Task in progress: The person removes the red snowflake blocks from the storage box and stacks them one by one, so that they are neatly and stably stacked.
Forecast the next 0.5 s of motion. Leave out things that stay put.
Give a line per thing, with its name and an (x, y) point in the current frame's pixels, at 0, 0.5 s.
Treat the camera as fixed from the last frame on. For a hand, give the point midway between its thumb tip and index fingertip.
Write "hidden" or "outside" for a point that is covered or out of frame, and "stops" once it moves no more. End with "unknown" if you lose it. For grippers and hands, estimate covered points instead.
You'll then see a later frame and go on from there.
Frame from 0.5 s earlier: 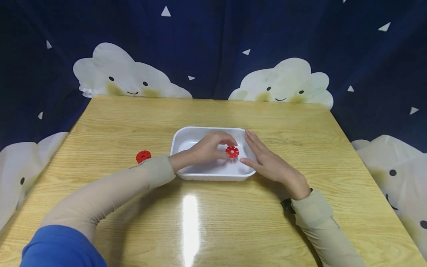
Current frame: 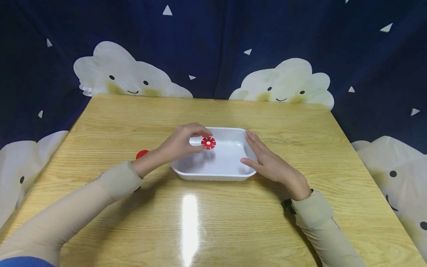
red snowflake block: (208, 143) (169, 143)
left hand: (210, 143) (170, 143)

